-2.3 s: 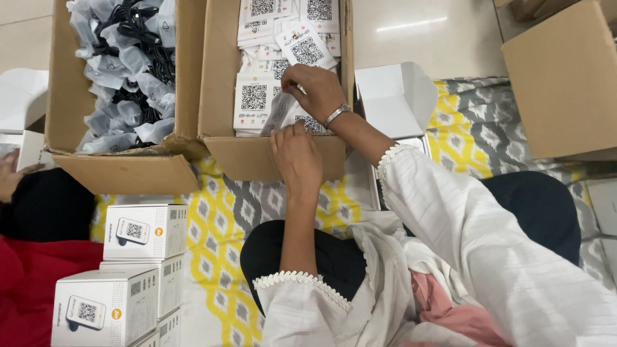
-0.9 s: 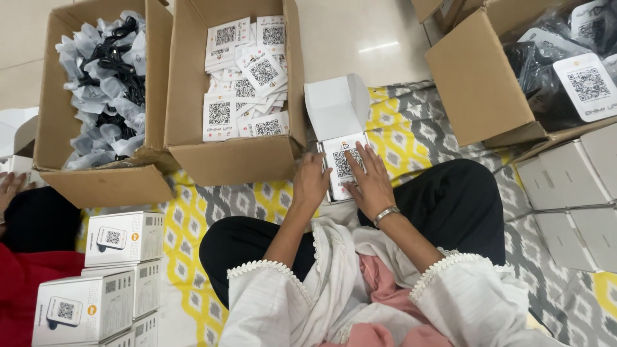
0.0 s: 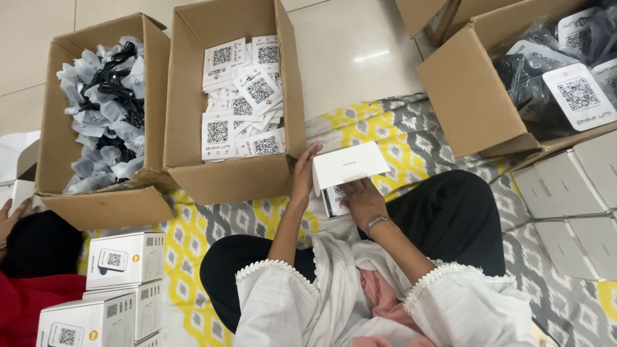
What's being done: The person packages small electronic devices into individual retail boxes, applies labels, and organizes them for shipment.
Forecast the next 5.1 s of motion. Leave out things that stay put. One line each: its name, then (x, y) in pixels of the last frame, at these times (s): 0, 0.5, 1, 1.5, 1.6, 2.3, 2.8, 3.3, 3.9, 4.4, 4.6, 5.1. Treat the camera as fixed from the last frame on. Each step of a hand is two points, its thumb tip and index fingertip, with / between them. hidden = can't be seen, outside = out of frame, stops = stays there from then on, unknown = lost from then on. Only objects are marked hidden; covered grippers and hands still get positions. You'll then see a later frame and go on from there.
white JioVoiceBox retail box: (347, 181) (352, 182) (353, 182) (351, 190) (349, 190) (347, 192) (347, 169) (347, 170) (343, 171) (341, 172) (340, 171) (346, 186)
white QR code card: (337, 196) (350, 203) hidden hidden hidden hidden hidden hidden hidden hidden hidden hidden
left hand: (313, 155)/(318, 142) (312, 153)/(315, 149) (317, 162)/(322, 155) (332, 179)/(316, 163) (331, 182)/(319, 175) (340, 202)/(323, 192) (314, 176)/(318, 167) (310, 172)/(314, 177) (317, 178)/(310, 168) (318, 183)/(308, 170) (317, 182)/(307, 170) (302, 181)/(317, 188)
right hand: (344, 203)/(343, 183) (384, 191)/(391, 167) (383, 196)/(381, 177) (369, 190)/(376, 169) (362, 199)/(372, 177) (364, 194)/(373, 184) (386, 158)/(378, 168) (393, 156)/(384, 163) (377, 169)/(379, 163) (371, 176)/(377, 164) (370, 175)/(375, 161) (392, 177)/(372, 182)

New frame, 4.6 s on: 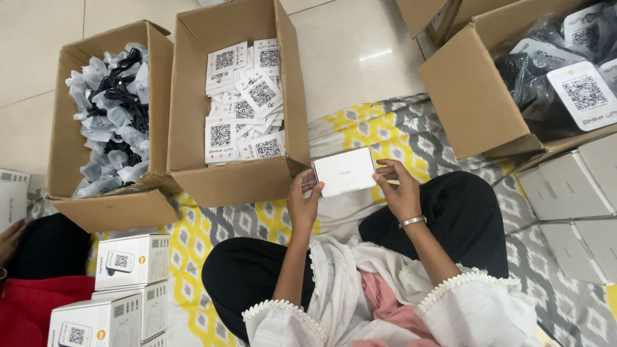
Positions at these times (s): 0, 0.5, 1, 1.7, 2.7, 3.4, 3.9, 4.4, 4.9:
white JioVoiceBox retail box: (344, 173) (352, 189) (356, 202) outside outside outside hidden hidden hidden
white JioVoiceBox retail box: (132, 261) (132, 261) (132, 261) (132, 261) (132, 261) (132, 261) (132, 261) (132, 261) (141, 223)
left hand: (322, 184)/(312, 172) (306, 183)/(322, 189) (320, 188)/(330, 199) (526, 194)/(508, 152) outside (460, 161)/(453, 130) (229, 260)/(220, 247) (116, 261)/(89, 267) (109, 229)/(101, 230)
right hand: (374, 176)/(380, 162) (397, 178)/(378, 183) (395, 177)/(377, 191) (594, 243)/outside outside (495, 187)/(515, 162) (251, 282)/(236, 266) (152, 276)/(152, 252) (162, 212)/(175, 220)

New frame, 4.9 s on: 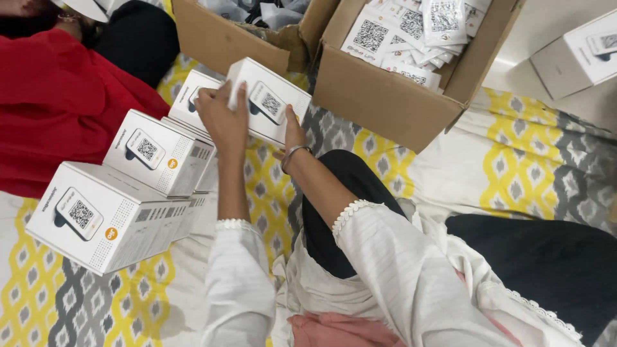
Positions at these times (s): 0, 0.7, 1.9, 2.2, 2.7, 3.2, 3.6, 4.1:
white JioVoiceBox retail box: (268, 102) (532, 197) (479, 214) (487, 214) (489, 206) (479, 202) (465, 203) (469, 202)
left hand: (241, 87)/(229, 82) (537, 248)/(515, 171) (474, 249)/(466, 231) (473, 229)/(488, 233) (498, 253)/(482, 229) (439, 236)/(444, 230) (447, 250)/(447, 252) (462, 256)/(460, 223)
right hand: (289, 104)/(283, 118) (566, 226)/(540, 193) (533, 234)/(545, 206) (500, 255)/(565, 216) (553, 231)/(552, 215) (473, 243)/(469, 230) (478, 244)/(475, 223) (466, 253)/(472, 224)

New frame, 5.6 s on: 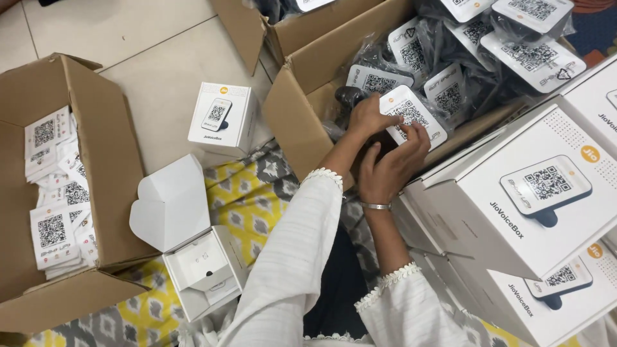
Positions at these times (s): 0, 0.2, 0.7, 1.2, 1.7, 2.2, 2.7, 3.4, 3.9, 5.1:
white JioVoiceBox retail box: (201, 265) (201, 265) (201, 265) (201, 265) (203, 276) (201, 281) (202, 281) (188, 282) stops
white QR code card: (96, 267) (96, 267) (96, 267) (96, 267) (96, 267) (96, 267) (96, 267) (96, 267) (112, 248) (226, 290)
white QR code speaker device: (413, 118) (393, 119) (253, 196) (176, 330) (203, 294) (201, 298) (204, 295) (196, 296) (196, 317) (196, 317)
left hand: (401, 119)/(383, 103) (391, 121)/(370, 107) (233, 188)/(223, 172) (163, 302)/(172, 290) (219, 301)/(187, 276) (184, 317)/(183, 285) (203, 326)/(188, 288) (197, 309)/(187, 288) (64, 283)/(73, 286) (198, 286)/(189, 264)
right hand: (376, 144)/(401, 129) (379, 143)/(419, 124) (374, 167)/(396, 145) outside/(200, 309) (231, 320)/(228, 283) (245, 301)/(226, 281) (234, 307)/(225, 285) (214, 301)/(210, 285) (123, 250)/(112, 236) (239, 275)/(246, 269)

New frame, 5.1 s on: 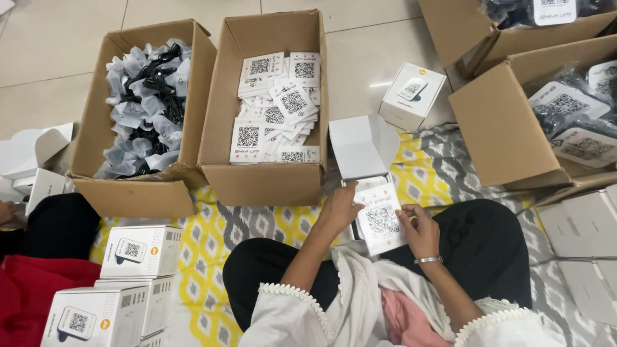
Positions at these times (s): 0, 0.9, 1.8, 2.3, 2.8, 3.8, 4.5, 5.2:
white JioVoiceBox retail box: (366, 188) (369, 200) (371, 204) (376, 209) (377, 209) (372, 222) (367, 218) (377, 200)
white QR code card: (381, 220) (370, 207) (374, 215) (374, 215) hidden hidden hidden hidden
left hand: (361, 206)/(357, 186) (344, 181)/(332, 168) (335, 198)/(337, 175) (336, 192)/(344, 178) (347, 178)/(347, 180) (353, 211)/(338, 196) (364, 231)/(344, 213) (343, 214)/(346, 208)
right hand: (399, 211)/(403, 209) (361, 218)/(364, 191) (423, 204)/(428, 190) (416, 202)/(412, 193) (416, 199)/(408, 191) (379, 220)/(393, 199) (377, 208)/(392, 203) (409, 203)/(405, 194)

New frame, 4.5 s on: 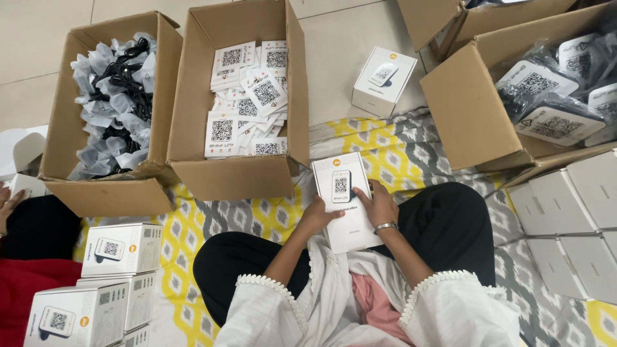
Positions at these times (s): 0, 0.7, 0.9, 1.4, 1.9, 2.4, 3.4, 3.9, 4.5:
white JioVoiceBox retail box: (345, 200) (349, 181) (351, 178) (347, 174) (347, 174) (349, 191) outside outside outside
left hand: (345, 214)/(326, 198) (317, 197)/(322, 191) (319, 194)/(323, 184) (321, 182)/(319, 170) (327, 182)/(317, 169) (325, 188)/(329, 190) outside outside (439, 187)/(448, 162)
right hand: (354, 190)/(369, 184) (381, 183)/(380, 175) (385, 174)/(382, 169) (367, 179)/(377, 158) (364, 181)/(376, 158) (379, 185)/(370, 179) outside outside (448, 211)/(457, 192)

